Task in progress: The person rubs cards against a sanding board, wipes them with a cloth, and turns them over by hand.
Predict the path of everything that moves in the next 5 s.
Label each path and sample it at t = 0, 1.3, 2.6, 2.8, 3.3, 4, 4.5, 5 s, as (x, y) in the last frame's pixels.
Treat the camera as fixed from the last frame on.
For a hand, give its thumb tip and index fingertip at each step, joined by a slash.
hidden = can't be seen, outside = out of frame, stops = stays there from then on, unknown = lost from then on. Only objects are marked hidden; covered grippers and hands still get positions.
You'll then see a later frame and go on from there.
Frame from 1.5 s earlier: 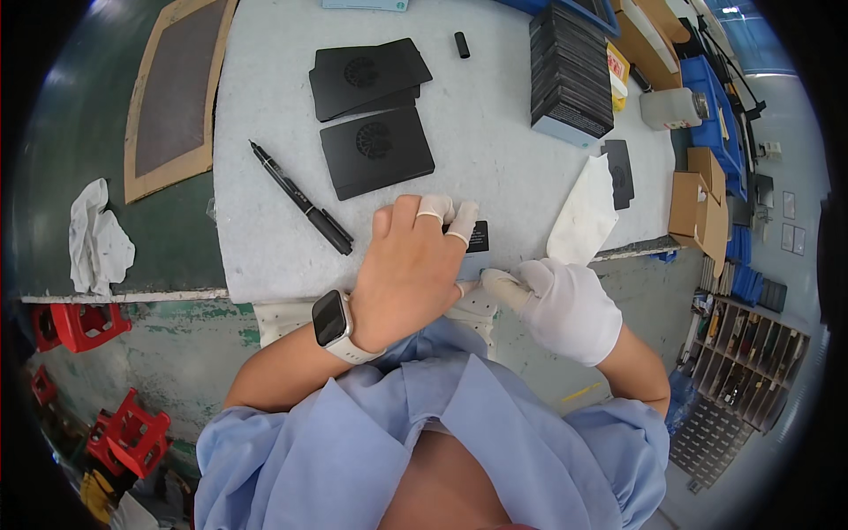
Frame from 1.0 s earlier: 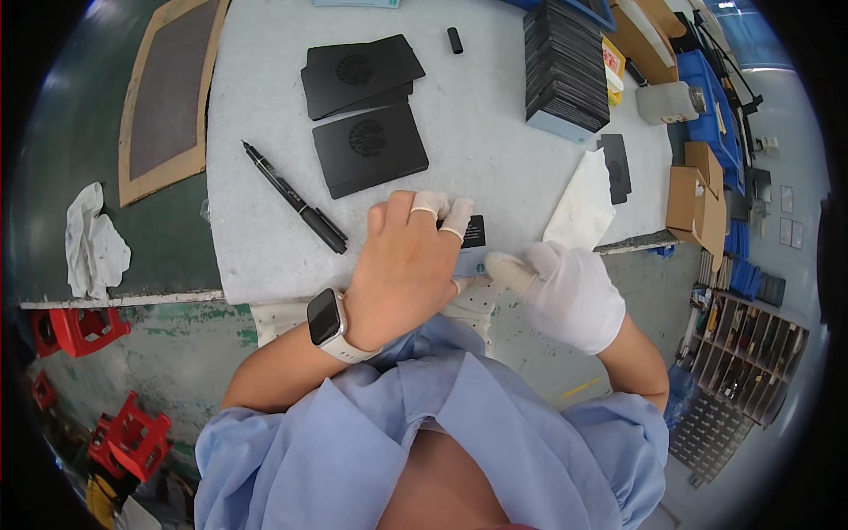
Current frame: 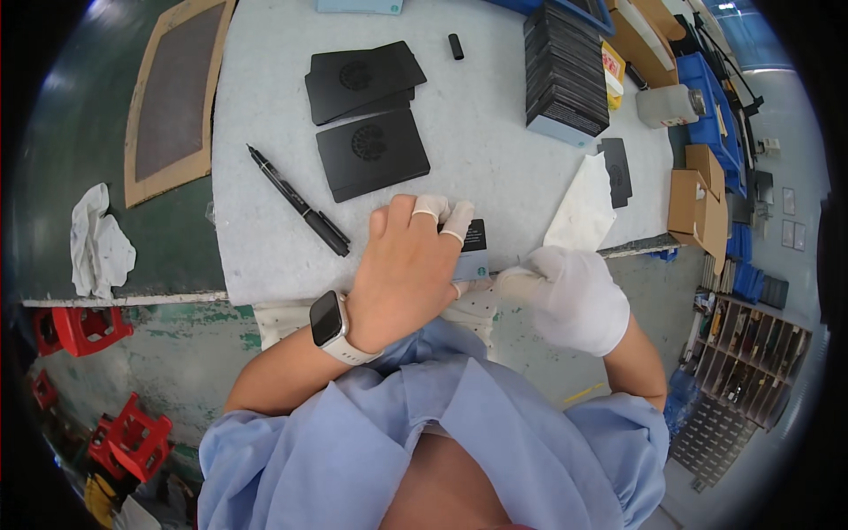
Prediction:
black and light blue printed card: (468, 249) (470, 249) (469, 249) (468, 247) (403, 167) (395, 117) (401, 132) (382, 104)
left hand: (460, 280)/(464, 212) (454, 284)/(465, 213) (466, 282)/(466, 211) (468, 280)/(463, 209) (415, 206)/(375, 62) (397, 171)/(364, 74) (393, 182)/(372, 86) (388, 164)/(349, 63)
right hand: (528, 299)/(507, 281) (525, 300)/(511, 292) (531, 286)/(504, 271) (559, 241)/(551, 211) (461, 148)/(474, 58) (501, 57)/(491, 21) (488, 50)/(476, 27) (444, 80)/(460, 32)

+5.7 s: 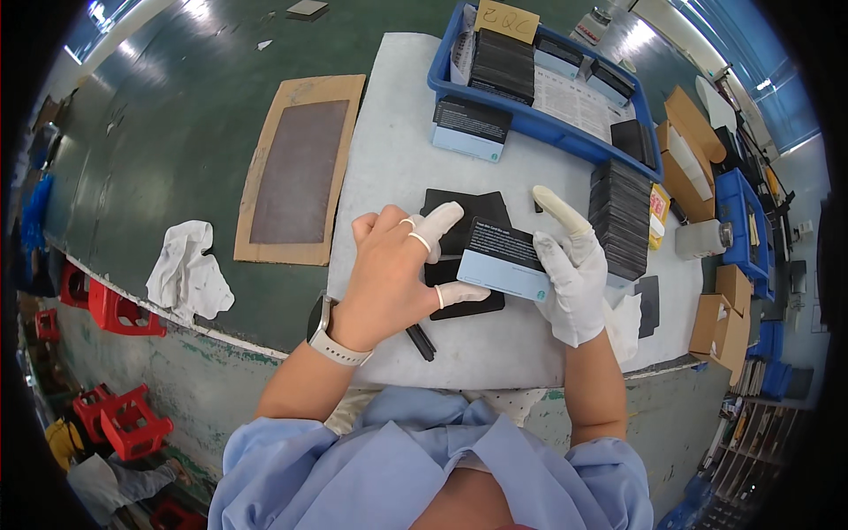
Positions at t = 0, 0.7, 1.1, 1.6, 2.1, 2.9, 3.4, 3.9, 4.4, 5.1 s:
black and light blue printed card: (505, 260) (501, 257) (495, 267) (497, 269) (453, 339) (272, 219) (267, 216) (279, 254) (296, 212) (371, 283)
left hand: (477, 300)/(457, 208) (479, 301)/(460, 226) (480, 306)/(464, 208) (479, 314)/(468, 223) (388, 298)/(492, 301) (375, 311)/(347, 270) (377, 314)/(352, 274) (377, 316)/(354, 277) (376, 318)/(354, 282) (419, 312)/(364, 232)
right hand: (538, 237)/(544, 197) (533, 237)/(540, 197) (538, 239)/(532, 201) (549, 235)/(540, 196) (498, 396)/(425, 331) (266, 201)/(308, 230) (243, 179)/(305, 199) (265, 238)/(320, 249) (314, 231)/(309, 234) (480, 243)/(440, 242)

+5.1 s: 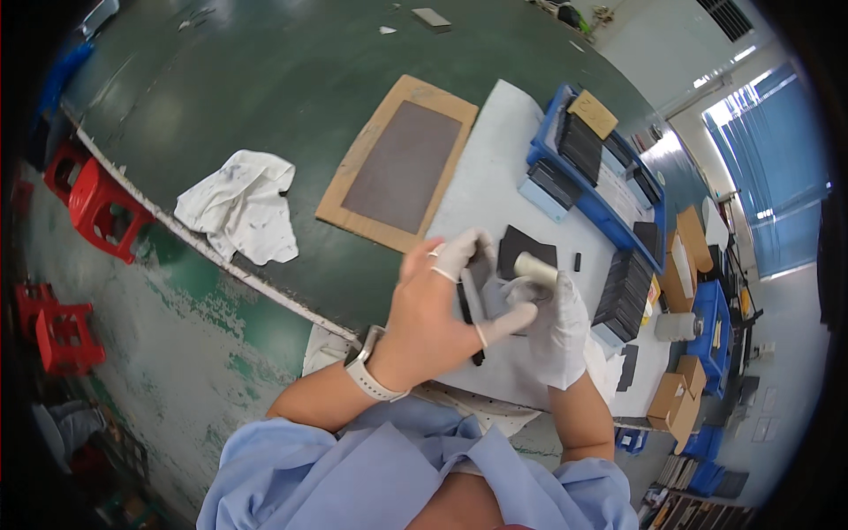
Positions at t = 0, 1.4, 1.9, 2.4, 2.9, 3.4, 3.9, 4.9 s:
black and light blue printed card: (488, 281) (532, 293) (547, 199) stops
left hand: (514, 315)/(499, 239) (506, 302)/(550, 251) (505, 284)/(527, 235) (496, 284)/(510, 232) (483, 285)/(511, 217) (478, 282)/(515, 210) (483, 285)/(512, 210) (506, 266)/(527, 198)
right hand: (572, 275)/(537, 267) (552, 277)/(566, 241) (570, 211)/(594, 187) (571, 271)/(579, 250) (572, 275)/(563, 261) (566, 277)/(559, 262) (567, 277)/(560, 262) (544, 252)/(549, 232)

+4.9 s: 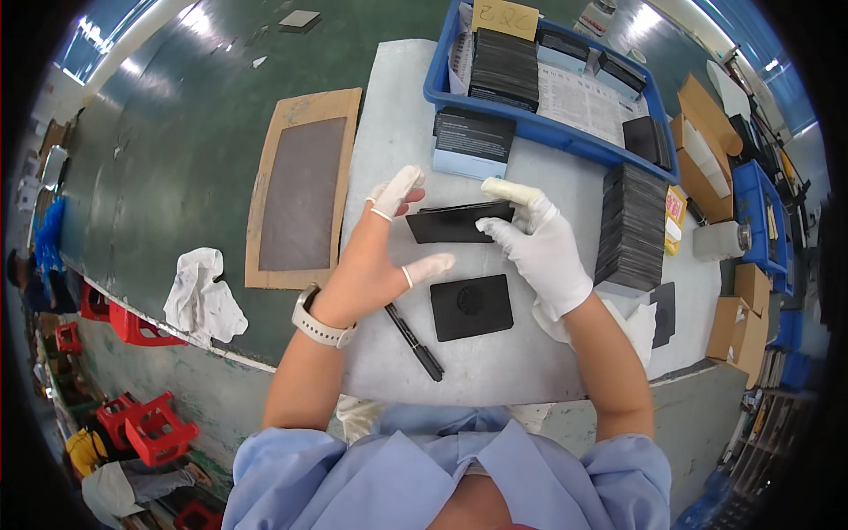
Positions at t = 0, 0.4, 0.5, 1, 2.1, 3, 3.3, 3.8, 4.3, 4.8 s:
small stack of black cards: (458, 223) (461, 229) (463, 232) (461, 244) (457, 231) (445, 237) (441, 238) stops
black card with round logo: hidden hidden hidden hidden hidden (444, 236) (434, 237) (460, 248) (463, 246) (471, 231)
left hand: (440, 260)/(424, 176) (460, 266)/(429, 179) (457, 275)/(434, 182) (448, 286)/(446, 195) (448, 270)/(429, 184) (437, 279)/(421, 203) (437, 274)/(422, 199) (465, 283)/(446, 198) (466, 289)/(439, 189) (438, 286)/(412, 179)
right hand: (485, 224)/(489, 193) (486, 217)/(486, 192) (491, 212)/(492, 189) (485, 244)/(486, 194) (481, 266)/(485, 191) (482, 269)/(493, 189) (478, 259)/(497, 172) (484, 219)/(492, 182) (503, 208)/(507, 177) (514, 200)/(521, 172)

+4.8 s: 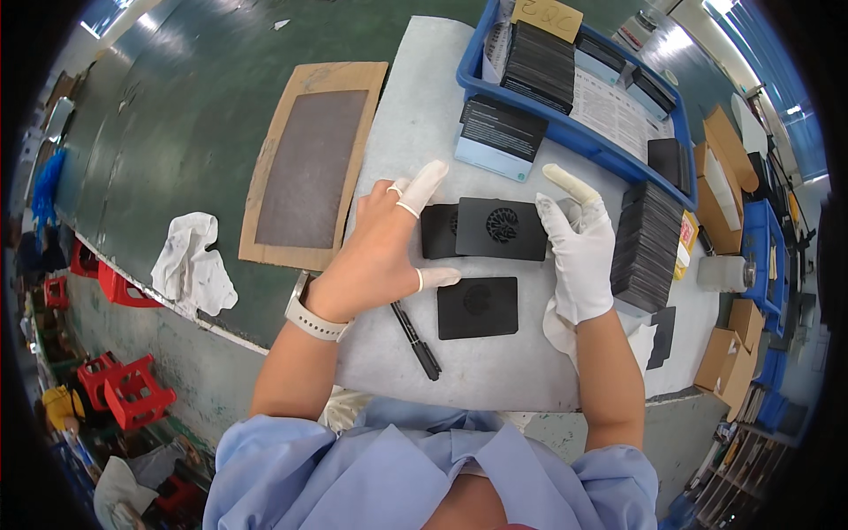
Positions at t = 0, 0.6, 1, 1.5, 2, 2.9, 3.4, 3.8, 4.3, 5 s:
black card with round logo: (501, 228) (481, 222) stops
black card with round logo: (477, 307) (477, 307) (477, 307) (477, 307) (489, 273) (508, 266) (509, 268) (502, 260) (507, 264) (529, 236)
left hand: (448, 279)/(439, 162) (453, 353)/(490, 259) (454, 347)/(486, 263) (458, 339)/(487, 256) (472, 320)/(491, 219) (482, 308)/(474, 194) (485, 310)/(474, 195) (482, 306)/(470, 191) (480, 305)/(469, 191) (484, 308)/(460, 268)
right hand: (540, 201)/(550, 173) (550, 198)/(568, 174) (548, 198)/(563, 175) (550, 199)/(562, 177) (466, 297)/(498, 204) (559, 226)/(594, 182) (613, 227)/(610, 207) (544, 262)/(569, 205) (560, 255)/(580, 204) (578, 234)/(592, 200)

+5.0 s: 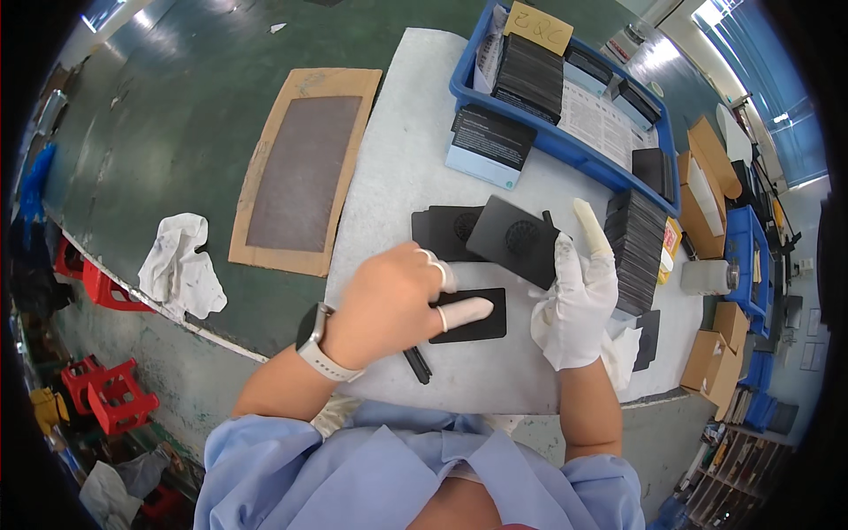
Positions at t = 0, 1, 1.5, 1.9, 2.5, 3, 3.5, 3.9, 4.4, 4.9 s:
black card with round logo: (515, 242) (496, 313) (495, 342) (501, 317) (497, 257) (495, 279) (498, 299) (517, 276) (499, 289) (494, 293)
left hand: (471, 313)/(448, 274) (489, 360)/(472, 319) (482, 385)/(485, 332) (491, 354)/(479, 285) (488, 316)/(456, 220) (493, 329)/(486, 256) (490, 347)/(491, 257) (480, 325)/(455, 212) (486, 281)/(463, 253) (472, 256)/(445, 275)
right hand: (563, 240)/(577, 207) (538, 266)/(556, 216) (521, 275)/(518, 238) (532, 258)/(528, 233) (470, 292)/(484, 239) (539, 247)/(550, 211) (537, 256)/(535, 217) (570, 235)/(571, 205) (552, 247)/(552, 216) (545, 250)/(548, 219)

